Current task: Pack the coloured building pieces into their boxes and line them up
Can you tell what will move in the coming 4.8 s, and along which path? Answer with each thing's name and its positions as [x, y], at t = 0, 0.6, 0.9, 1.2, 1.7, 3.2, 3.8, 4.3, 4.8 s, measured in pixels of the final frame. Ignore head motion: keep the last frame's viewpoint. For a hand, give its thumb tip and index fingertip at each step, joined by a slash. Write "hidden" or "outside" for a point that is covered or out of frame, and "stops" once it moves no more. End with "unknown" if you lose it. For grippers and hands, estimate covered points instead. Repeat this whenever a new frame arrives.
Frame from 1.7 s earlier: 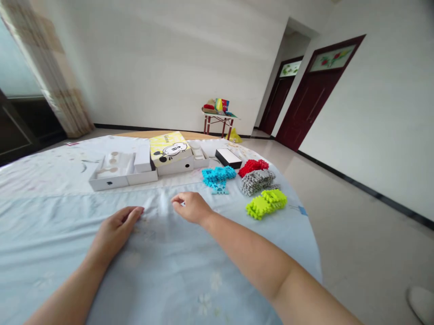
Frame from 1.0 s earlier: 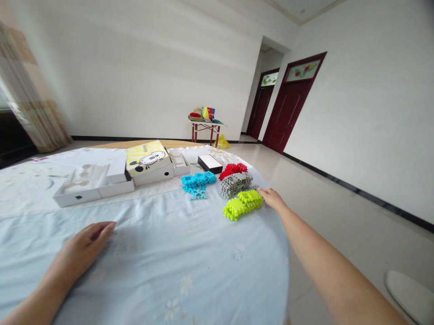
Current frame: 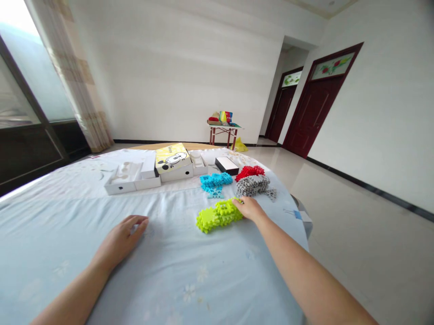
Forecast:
shallow white cardboard box: [199, 166] [199, 166] [199, 166] [199, 166] [197, 167] [140, 225] [147, 227] [153, 220] [157, 223]
white moulded box insert: [198, 161] [198, 161] [198, 161] [198, 161] [196, 162] [142, 214] [139, 214] [159, 172] [169, 195]
stack of solid lime green pieces: [207, 220] [197, 227] stops
bunch of lime green frame pieces: [227, 210] [214, 213] stops
left hand: [148, 224]/[149, 222] [146, 221]/[149, 220] [155, 220]/[157, 217] [158, 222]/[160, 221] [157, 223]/[162, 221] [95, 207]/[118, 204] [127, 239]/[123, 203] [135, 235]/[131, 200] [136, 241]/[139, 202]
right hand: [233, 200]/[238, 205] [240, 194]/[236, 199] [238, 195]/[234, 202] [220, 175]/[218, 179] [198, 176]/[194, 170] [177, 213]/[167, 219] [131, 229]/[129, 209] [151, 170]/[157, 153] [167, 188]/[167, 173]

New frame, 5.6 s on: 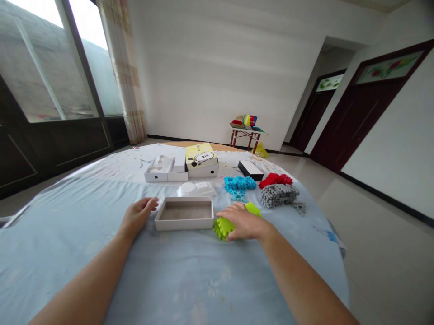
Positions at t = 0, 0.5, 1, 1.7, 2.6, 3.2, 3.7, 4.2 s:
stack of solid lime green pieces: [224, 227] [225, 216] [178, 204] [167, 216] [173, 219] stops
right hand: [226, 243]/[215, 218] [220, 230]/[215, 204] [169, 218]/[174, 195] [174, 214]/[172, 209] [244, 234]/[232, 204] [242, 232]/[232, 207] [241, 232]/[232, 208] [233, 229]/[232, 206]

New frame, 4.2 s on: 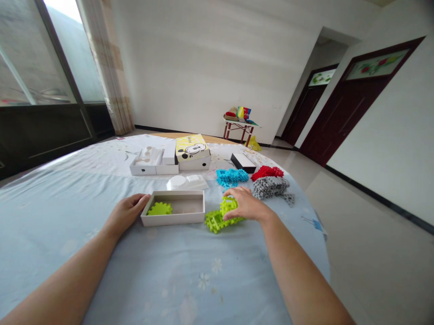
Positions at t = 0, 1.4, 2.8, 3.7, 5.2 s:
shallow white cardboard box: [174, 209] hidden [176, 220] stops
bunch of lime green frame pieces: [229, 207] [235, 208] [187, 218] stops
right hand: [225, 222]/[224, 199] [234, 222]/[227, 202] [250, 187]/[248, 188] [264, 193]/[256, 195] [229, 231]/[222, 206]

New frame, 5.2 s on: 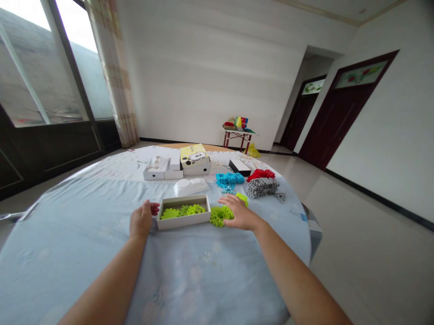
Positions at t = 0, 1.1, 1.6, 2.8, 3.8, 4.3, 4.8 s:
bunch of lime green frame pieces: [220, 217] [220, 214] [174, 204] [169, 214] stops
left hand: [148, 201]/[159, 207] [153, 199]/[161, 203] [151, 200]/[161, 203] [157, 202]/[163, 205] [156, 201]/[163, 205] [159, 201]/[165, 205] [163, 203]/[165, 204]
right hand: [226, 220]/[220, 201] [226, 220]/[218, 204] [176, 218]/[170, 200] [192, 219]/[188, 208] [200, 216]/[188, 206] [200, 216]/[187, 203] [201, 216]/[190, 206]

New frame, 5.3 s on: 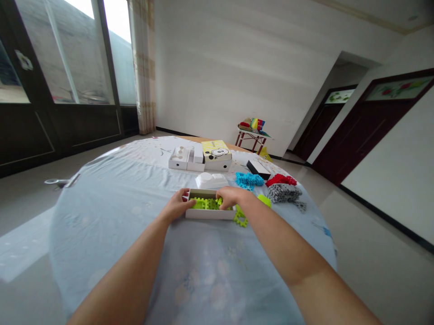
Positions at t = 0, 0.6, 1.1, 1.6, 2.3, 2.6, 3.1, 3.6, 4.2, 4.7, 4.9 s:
lime green frame piece: [241, 218] [241, 218] [241, 218] [241, 218] [241, 218] [241, 218] [241, 218] [241, 214] [226, 196] [214, 203] [214, 203]
left hand: [195, 200]/[192, 192] [193, 200]/[193, 193] [193, 200]/[192, 193] [193, 200]/[192, 192] [194, 200]/[192, 193] [193, 195]/[190, 191] [192, 193]/[189, 191] [188, 190]/[188, 191] stops
right hand: [222, 211]/[216, 200] [207, 206]/[213, 203] [214, 210]/[207, 197] [211, 209]/[205, 200] [219, 200]/[211, 195] [224, 211]/[216, 204] [219, 196]/[213, 190] [241, 225]/[238, 207] [226, 206]/[222, 188] [225, 196]/[223, 186] [235, 200]/[230, 194]

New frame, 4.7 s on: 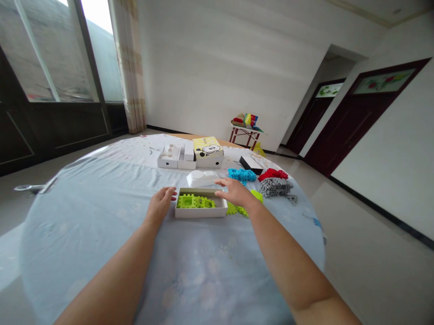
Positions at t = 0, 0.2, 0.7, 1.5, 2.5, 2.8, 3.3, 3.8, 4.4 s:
solid lime green square piece: [256, 196] [256, 196] [256, 196] [256, 196] [233, 189] [206, 203] stops
right hand: [216, 194]/[213, 184] [225, 197]/[221, 192] [208, 202]/[201, 200] [212, 189]/[206, 186] [234, 198]/[229, 185] [212, 197]/[208, 185] [203, 193]/[204, 181] [209, 191]/[209, 181] [256, 216]/[240, 197]

